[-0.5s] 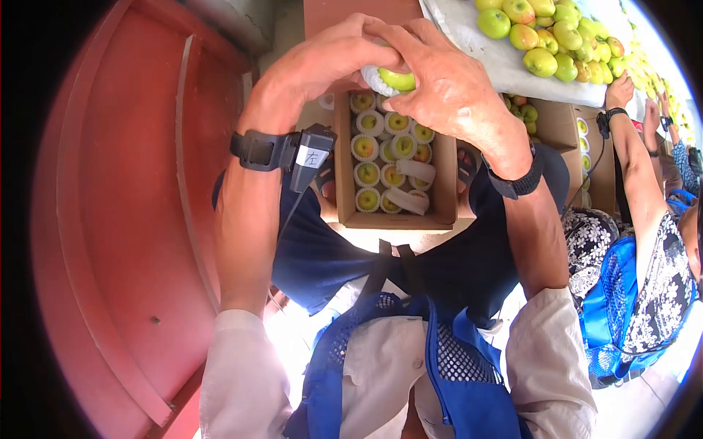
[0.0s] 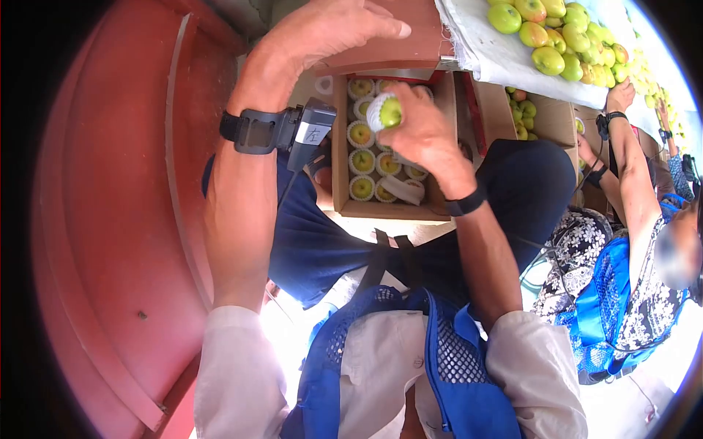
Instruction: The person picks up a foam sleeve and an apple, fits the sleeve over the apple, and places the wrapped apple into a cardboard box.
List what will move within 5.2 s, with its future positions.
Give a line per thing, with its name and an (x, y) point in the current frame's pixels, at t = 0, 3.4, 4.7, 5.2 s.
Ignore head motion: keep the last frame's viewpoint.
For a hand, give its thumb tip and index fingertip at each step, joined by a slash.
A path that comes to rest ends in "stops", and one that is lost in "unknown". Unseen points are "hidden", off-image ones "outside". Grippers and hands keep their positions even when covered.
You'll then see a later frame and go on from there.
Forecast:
green apple wrapped in white foam: (386, 112) (358, 154) stops
white foam net sleeve: (412, 159) (412, 159) (420, 164) (376, 120)
left hand: (411, 32)/(399, 1) outside outside outside
right hand: (384, 133)/(391, 90) (352, 167)/(370, 145) (386, 166)/(394, 161) (393, 127)/(397, 112)

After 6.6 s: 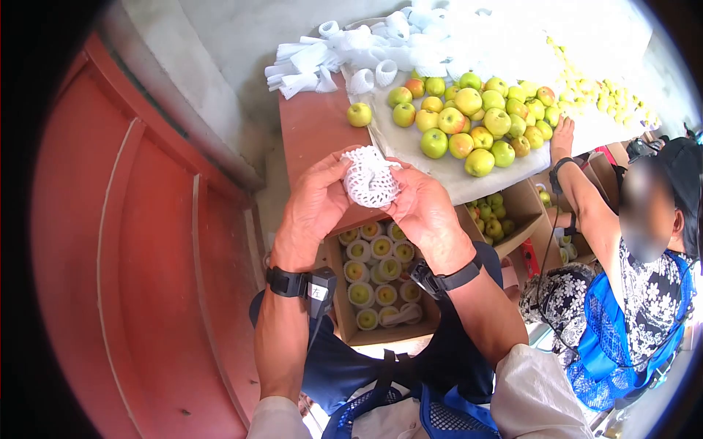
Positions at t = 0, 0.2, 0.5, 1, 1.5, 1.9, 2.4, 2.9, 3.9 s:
white foam net sleeve: (370, 178) (367, 182) (367, 183) (364, 188) (357, 178) (383, 160) (382, 170) (371, 176) (376, 187)
left hand: (346, 159)/(362, 149) (347, 158)/(365, 149) (344, 153)/(362, 145) (342, 148)/(360, 149) (335, 146)/(340, 144) (330, 141)/(339, 138) (356, 157)/(362, 151) (353, 175)/(357, 156) (351, 170)/(356, 148)
right hand: (395, 169)/(382, 160) (399, 170)/(382, 160) (404, 168)/(383, 157) (387, 172)/(372, 164) (363, 188)/(368, 181) (409, 164)/(407, 159) (408, 168)/(399, 156) (395, 172)/(383, 171) (385, 178)/(373, 172)

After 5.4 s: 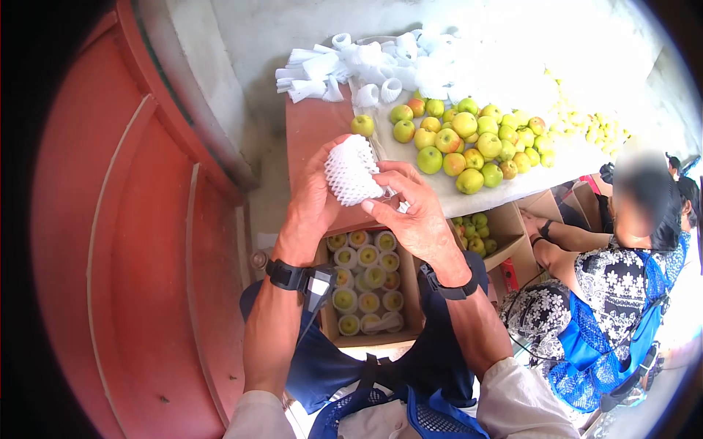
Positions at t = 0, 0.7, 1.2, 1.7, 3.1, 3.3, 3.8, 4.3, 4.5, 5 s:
white foam net sleeve: (354, 170) (374, 163) (380, 177) (381, 182) (380, 184) (374, 185) (394, 166) (400, 168) (400, 170) (337, 143)
left hand: (338, 150)/(352, 138) (363, 158)/(353, 157) (368, 175)/(368, 166) (370, 181)/(374, 165) (367, 181)/(371, 165) (358, 180)/(363, 166) (339, 151)/(348, 156) (390, 189)/(387, 168) (393, 195)/(392, 174) (339, 150)/(345, 142)
right hand: (368, 207)/(371, 184) (394, 195)/(387, 171) (391, 183)/(394, 165) (393, 181)/(395, 171) (387, 180)/(390, 169) (384, 182)/(387, 172) (405, 160)/(400, 155) (404, 166)/(398, 148) (400, 167)/(393, 148) (350, 140)/(343, 142)

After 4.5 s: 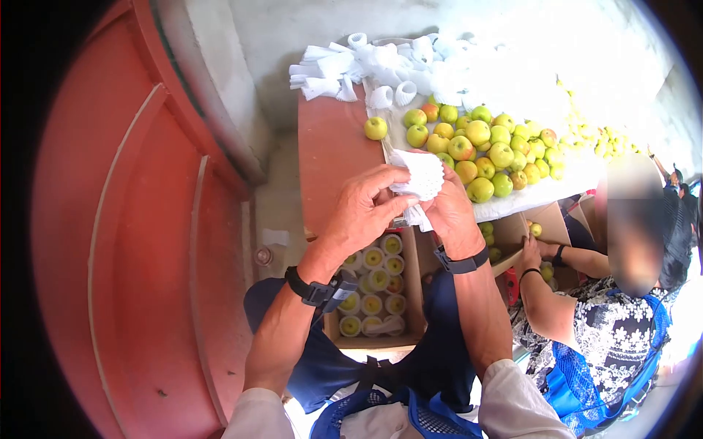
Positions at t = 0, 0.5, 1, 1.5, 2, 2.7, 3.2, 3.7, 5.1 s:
white foam net sleeve: (417, 176) (355, 144) (313, 125) (293, 127) (288, 128) (344, 132) (363, 137) (356, 139) (386, 151)
yellow-green apple: (376, 128) (376, 128) (376, 128) (373, 127) (366, 126) (411, 161) (420, 162) (414, 164) (409, 169)
left hand: (409, 201)/(409, 180) (357, 151)/(363, 144) (299, 131)/(305, 122) (273, 130)/(286, 124) (272, 132)/(285, 128) (315, 129)/(331, 128) (342, 132)/(354, 134) (336, 134)/(347, 138) (369, 145)/(367, 136)
right hand: (418, 173)/(411, 153) (367, 141)/(359, 143) (380, 145)/(379, 149) (370, 132)/(379, 118) (369, 118)/(363, 123) (436, 152)/(406, 150) (446, 156)/(417, 155) (434, 166)/(407, 159) (410, 179)/(413, 158)

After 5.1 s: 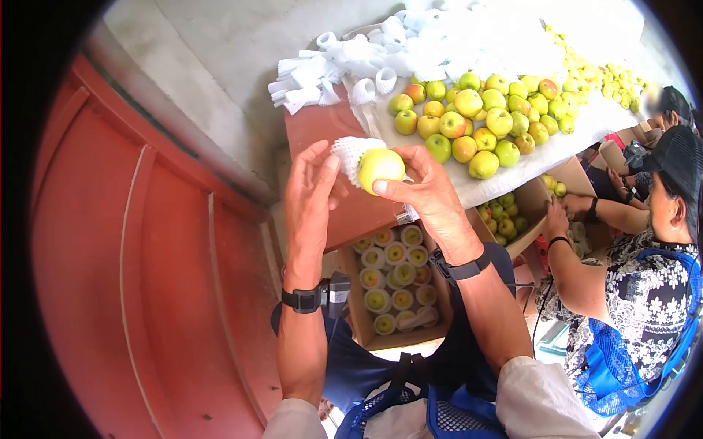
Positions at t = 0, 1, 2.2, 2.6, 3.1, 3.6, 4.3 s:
white foam net sleeve: (354, 157) (358, 157) (390, 157) (379, 166) (377, 169) (377, 170) (386, 146)
yellow-green apple: (381, 170) (375, 178) (392, 158) (384, 168) (382, 172) (382, 172) (386, 155)
left hand: (332, 158)/(331, 147) (349, 168)/(353, 163) (368, 174)/(363, 164) (388, 178)/(364, 152) (389, 180)/(367, 162) (390, 178)/(367, 152) (377, 159)/(366, 140)
right hand: (379, 183)/(385, 156) (375, 189)/(382, 161) (380, 180)/(401, 131) (389, 182)/(388, 143) (390, 184)/(382, 145) (398, 189)/(381, 147) (398, 165)/(405, 140)

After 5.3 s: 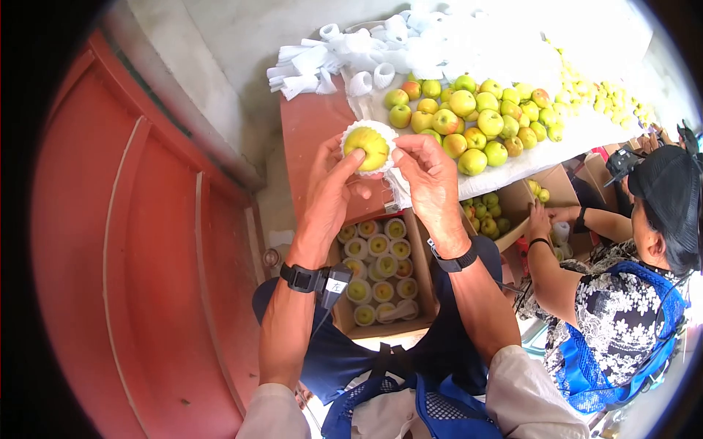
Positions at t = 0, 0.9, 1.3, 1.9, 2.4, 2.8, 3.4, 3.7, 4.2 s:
white foam net sleeve: (368, 148) (377, 153) (373, 163) (380, 166) (379, 162) (377, 161) (350, 182) (350, 188) (344, 188)
yellow-green apple: (366, 148) (377, 155) (372, 165) (380, 167) (379, 163) (377, 161) (349, 178) (349, 185) (346, 187)
left hand: (359, 150)/(356, 136) (359, 159)/(356, 141) (346, 158)/(346, 149) (352, 165)/(352, 153) (368, 170)/(363, 145) (378, 185)/(362, 143) (352, 195)/(339, 167) (346, 199)/(333, 172) (311, 177)/(300, 163)
right hand: (396, 154)/(395, 145) (386, 166)/(395, 133) (379, 173)/(389, 147) (387, 171)/(400, 151) (386, 166)/(397, 149) (386, 162)/(393, 144) (362, 175)/(365, 170) (369, 179)/(365, 179) (347, 204)/(345, 163)

